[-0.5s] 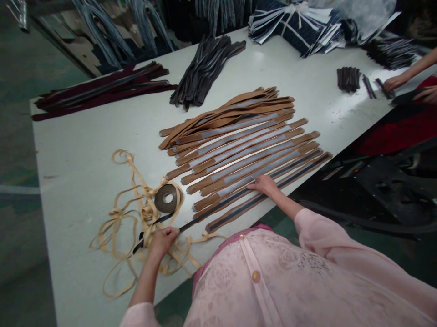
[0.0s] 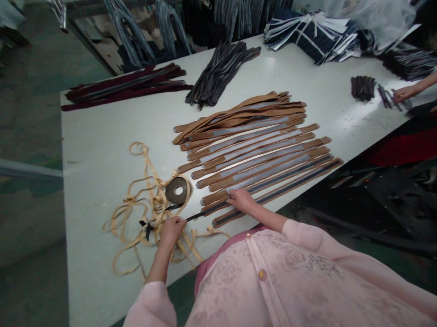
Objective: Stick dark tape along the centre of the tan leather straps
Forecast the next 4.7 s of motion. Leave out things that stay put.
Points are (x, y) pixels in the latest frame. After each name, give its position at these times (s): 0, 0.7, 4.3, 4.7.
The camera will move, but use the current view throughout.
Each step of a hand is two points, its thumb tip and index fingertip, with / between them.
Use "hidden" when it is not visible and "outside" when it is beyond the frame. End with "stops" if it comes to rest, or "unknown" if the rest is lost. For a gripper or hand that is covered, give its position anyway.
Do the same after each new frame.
unrolled dark tape with tan backing paper: (193, 218) (170, 226) hidden (264, 174)
small metal thread snips: (226, 193) (206, 210) (326, 129) (327, 124)
tan leather strap: (273, 182) (273, 182) (287, 168) (291, 165)
left hand: (186, 221)/(184, 226) (156, 232)/(154, 238) unknown
right hand: (229, 200)/(232, 198) (207, 212)/(214, 207) (323, 133)/(323, 131) (323, 131)/(323, 128)

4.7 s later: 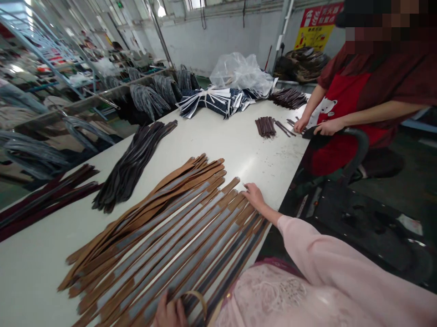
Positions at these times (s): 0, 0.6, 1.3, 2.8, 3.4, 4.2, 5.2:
unrolled dark tape with tan backing paper: (191, 298) (192, 294) (201, 277) (205, 268) (209, 261) (244, 257) (208, 251)
small metal thread snips: (245, 186) (239, 207) (226, 256) (229, 259) (246, 256) (268, 233) (259, 201)
tan leather strap: (212, 254) (206, 264) (219, 249) stops
left hand: (180, 301)/(181, 300) (181, 300)/(183, 302) (192, 295)/(195, 306) (214, 263)/(207, 233) (213, 266)/(214, 268) (239, 271)/(238, 267) (187, 274)/(186, 278)
right hand: (245, 195)/(245, 191) (250, 210)/(247, 206) (219, 272)/(217, 256) (219, 260)/(218, 250) (232, 266)/(235, 263) (260, 239)/(263, 242) (256, 204)/(256, 208)

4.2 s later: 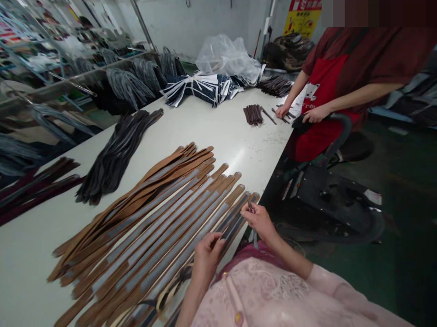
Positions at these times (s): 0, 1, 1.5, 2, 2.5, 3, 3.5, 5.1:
unrolled dark tape with tan backing paper: (229, 229) (198, 230) (204, 226) (200, 232) (196, 240) (191, 245) (157, 294) outside
small metal thread snips: (250, 207) (245, 184) (242, 184) (245, 181) (234, 190) (239, 181) (238, 183) (196, 236)
left hand: (224, 240)/(224, 238) (177, 250)/(177, 255) unknown
right hand: (243, 212)/(246, 215) (242, 187)/(242, 190) (242, 187)/(243, 190) (242, 186)/(243, 187) (232, 199)/(234, 198) (236, 192)/(238, 189) (237, 192)/(239, 190) (198, 242)/(201, 242)

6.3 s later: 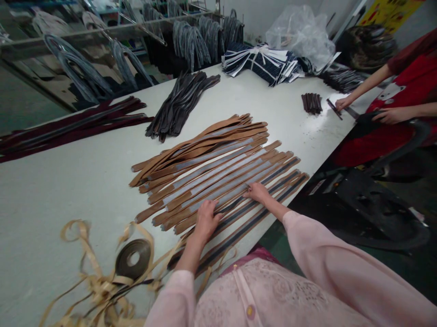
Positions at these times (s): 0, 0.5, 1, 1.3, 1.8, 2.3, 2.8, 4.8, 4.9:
unrolled dark tape with tan backing paper: (222, 208) (233, 199) (202, 232) (174, 251) (165, 258) (148, 275) (117, 296) hidden (122, 250)
small metal thread snips: (248, 186) (247, 185) (248, 186) (248, 186) (243, 189) (203, 219) (198, 225) (183, 244) (201, 224)
left hand: (219, 215)/(218, 203) (229, 208)/(230, 205) (191, 239)/(189, 245) (159, 262)/(157, 268) (151, 268)/(147, 279) (132, 286)/(130, 294) (94, 315)/(92, 319) unknown
right hand: (245, 196)/(251, 192) (245, 196)/(250, 192) (245, 196)/(250, 192) (245, 196)/(251, 194) (241, 198)/(245, 195) (202, 229)/(206, 227) (197, 235)/(202, 225) (189, 248)/(189, 241) (203, 232)/(204, 225)

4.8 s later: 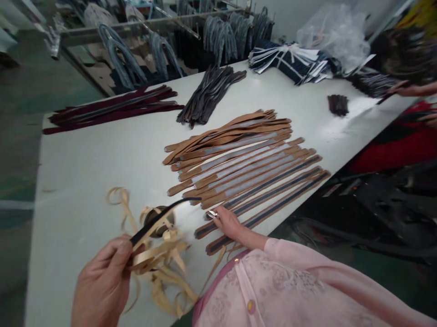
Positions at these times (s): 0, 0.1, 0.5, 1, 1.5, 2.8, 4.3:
unrolled dark tape with tan backing paper: hidden (180, 199) (247, 200) (247, 193) (250, 178) (296, 170) (313, 161)
small metal thread snips: (212, 214) (228, 200) (244, 192) (265, 180) (286, 169) (308, 166) hidden
tan leather strap: (263, 187) (263, 187) (263, 189) (303, 165) stops
tan leather strap: (259, 180) (259, 180) (259, 180) (261, 175) (279, 169) (279, 169) (253, 180)
right hand: (217, 218)/(216, 213) (230, 206)/(230, 202) (283, 180)/(277, 178) (293, 163)/(287, 164) (285, 172)/(279, 171) (305, 164)/(294, 168) (304, 152)/(300, 152)

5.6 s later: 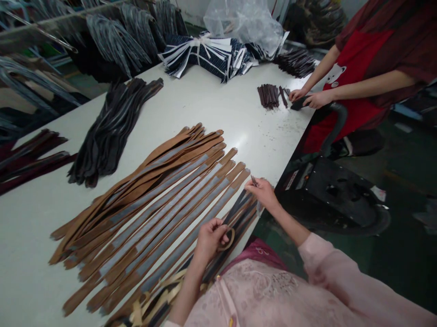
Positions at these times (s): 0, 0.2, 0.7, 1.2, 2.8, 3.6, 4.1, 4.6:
unrolled dark tape with tan backing paper: (234, 210) (224, 209) (211, 215) (211, 217) (148, 289) outside outside (140, 319)
small metal thread snips: (254, 181) (260, 169) (248, 167) (247, 167) (229, 192) (205, 219) stops
left hand: (228, 225)/(224, 229) (212, 228)/(209, 235) (196, 233)/(197, 241) (195, 233)/(197, 240) outside unknown
right hand: (246, 187)/(247, 189) (252, 173)/(253, 175) (245, 171)/(245, 173) (246, 171)/(247, 167) (227, 199)/(232, 193) (203, 229)/(211, 224) (199, 235)/(210, 223) (199, 235)/(210, 221)

